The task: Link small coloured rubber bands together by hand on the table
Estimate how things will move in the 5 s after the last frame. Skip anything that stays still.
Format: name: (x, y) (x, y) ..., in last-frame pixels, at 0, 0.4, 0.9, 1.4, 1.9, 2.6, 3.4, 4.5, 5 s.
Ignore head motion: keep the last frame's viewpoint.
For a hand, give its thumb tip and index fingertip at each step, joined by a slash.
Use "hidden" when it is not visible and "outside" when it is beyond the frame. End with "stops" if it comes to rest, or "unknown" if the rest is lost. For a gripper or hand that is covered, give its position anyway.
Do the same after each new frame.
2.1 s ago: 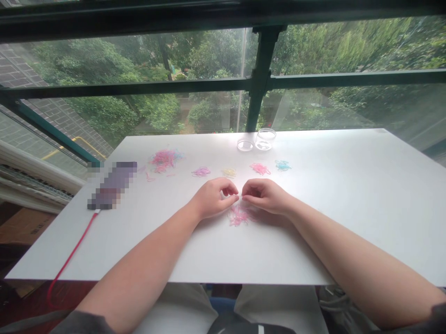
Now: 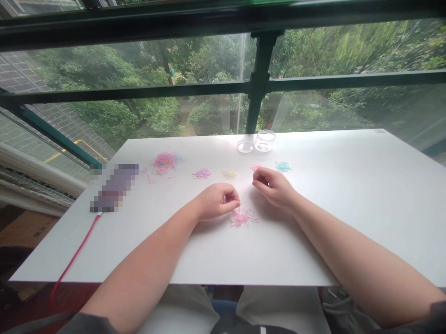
small pink rubber band: (247, 192) (242, 199) (239, 192) (237, 189) (241, 193) (242, 197) (245, 191) (265, 171) (263, 171)
left hand: (238, 204)/(237, 206) (238, 201)/(238, 202) (231, 190)/(230, 192) (231, 184)/(229, 188) (236, 191)/(234, 193) (240, 199)/(238, 202) (237, 200)/(236, 203) stops
right hand: (256, 185)/(258, 186) (250, 202)/(251, 202) (253, 202)/(254, 201) (251, 199)/(252, 200) (251, 200)/(251, 201) (250, 199)/(249, 199) (252, 186)/(253, 187) (269, 170)/(268, 172) (268, 171)/(265, 173)

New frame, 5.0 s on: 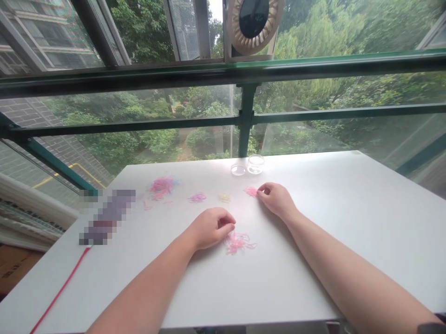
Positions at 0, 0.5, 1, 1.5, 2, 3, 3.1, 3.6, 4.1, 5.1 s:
right hand: (261, 193)/(259, 195) (262, 193)/(256, 193) (263, 194)/(256, 186) (263, 194)/(255, 184) (259, 191)/(264, 193) (250, 228)/(244, 230) (252, 228)/(243, 231) (248, 237)/(242, 241) (247, 238)/(243, 244) (248, 230)/(241, 232)

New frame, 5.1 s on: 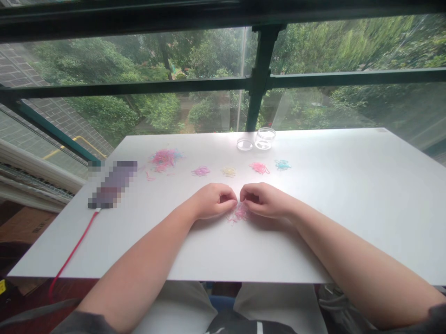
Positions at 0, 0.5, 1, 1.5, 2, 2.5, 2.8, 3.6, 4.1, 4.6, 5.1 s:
small pale pink rubber band: (238, 201) (235, 194) (237, 197) (239, 197) (238, 195) (241, 192) (238, 189) (239, 192) (237, 196) stops
left hand: (234, 203)/(236, 206) (232, 196)/(233, 199) (234, 198)/(234, 203) (235, 199)/(236, 203) (234, 197)/(234, 199) (233, 198)/(233, 201) (230, 193)/(230, 195) (233, 192)/(232, 194) (231, 199)/(228, 200) (236, 199)/(234, 201) (234, 199)/(232, 201)
right hand: (251, 204)/(244, 205) (254, 199)/(239, 193) (250, 202)/(239, 194) (245, 199)/(243, 202) (244, 200)/(244, 201) (246, 191)/(248, 193) (244, 189)/(247, 192) (244, 195)/(246, 197) (245, 198)/(249, 199) (241, 206)/(235, 199) (242, 197)/(243, 199)

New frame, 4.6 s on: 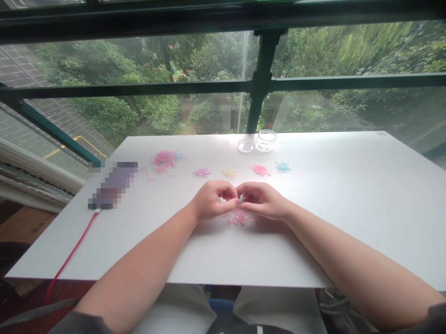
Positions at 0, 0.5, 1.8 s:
right hand: (241, 208)/(236, 201) (242, 199)/(243, 201) (245, 204)/(250, 204)

